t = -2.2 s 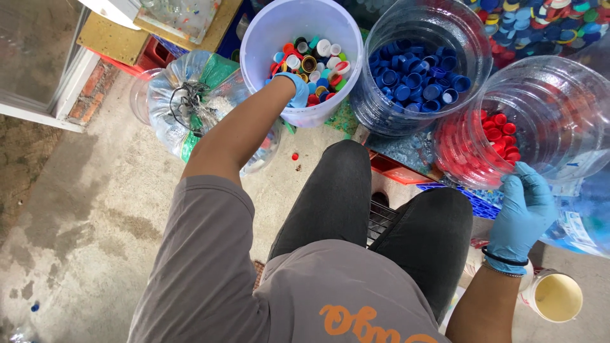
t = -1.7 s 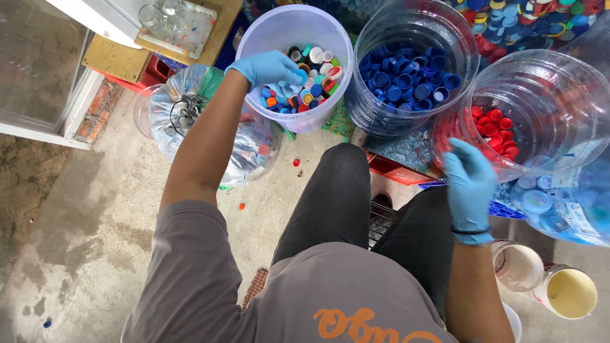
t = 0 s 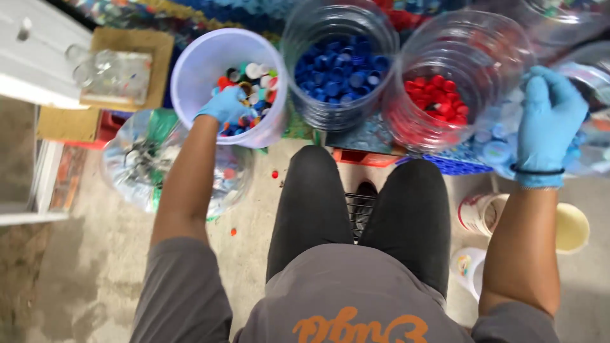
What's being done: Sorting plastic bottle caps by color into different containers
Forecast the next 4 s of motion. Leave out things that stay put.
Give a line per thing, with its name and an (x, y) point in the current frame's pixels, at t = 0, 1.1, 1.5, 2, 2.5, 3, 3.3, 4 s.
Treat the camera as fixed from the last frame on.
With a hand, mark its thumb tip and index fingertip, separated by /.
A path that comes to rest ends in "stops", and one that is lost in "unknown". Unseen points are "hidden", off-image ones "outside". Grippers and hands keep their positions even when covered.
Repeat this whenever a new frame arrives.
dark blue bottle cap: hidden hidden hidden hidden hidden (259, 111) (255, 105) (252, 86)
blue bottle cap: hidden (240, 79) (296, 90) (298, 88) hidden hidden hidden hidden
left hand: (251, 112)/(241, 107) (256, 92)/(252, 87) (303, 105)/(311, 83) (293, 85)/(297, 80) (256, 126)/(252, 127) (252, 113)/(259, 116) (248, 104)/(253, 105) (247, 80)/(249, 79)
right hand: (533, 81)/(528, 72) (369, 135)/(372, 118) (292, 114)/(295, 91) (301, 89)/(299, 75) (382, 56)/(374, 26) (389, 97)/(384, 77) (375, 98)/(369, 81) (250, 95)/(241, 74)

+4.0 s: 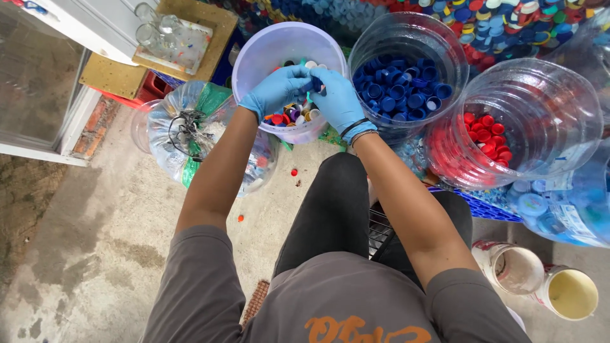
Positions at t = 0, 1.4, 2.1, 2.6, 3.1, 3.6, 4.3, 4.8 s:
light blue bottle caps: hidden hidden hidden hidden (313, 81) (428, 136) outside hidden
left hand: (314, 78)/(315, 78) (305, 103)/(307, 94) (274, 106)/(271, 98) (276, 113)/(269, 101) (318, 91)/(317, 92) (403, 119)/(405, 83) (288, 109)/(283, 91) (265, 107)/(269, 115)
right hand: (310, 93)/(308, 71) (434, 109)/(442, 91) (418, 129)/(423, 111) (409, 132)/(414, 116) (374, 120)/(365, 107) (458, 120)/(426, 114) outside outside

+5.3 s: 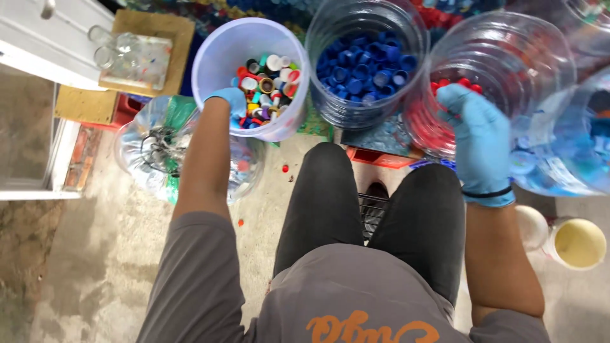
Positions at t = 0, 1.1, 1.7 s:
left hand: (237, 79)/(239, 85) (248, 94)/(247, 90) (237, 88)/(243, 96)
right hand: (466, 100)/(449, 93) (393, 130)/(381, 122) (393, 133)/(381, 126)

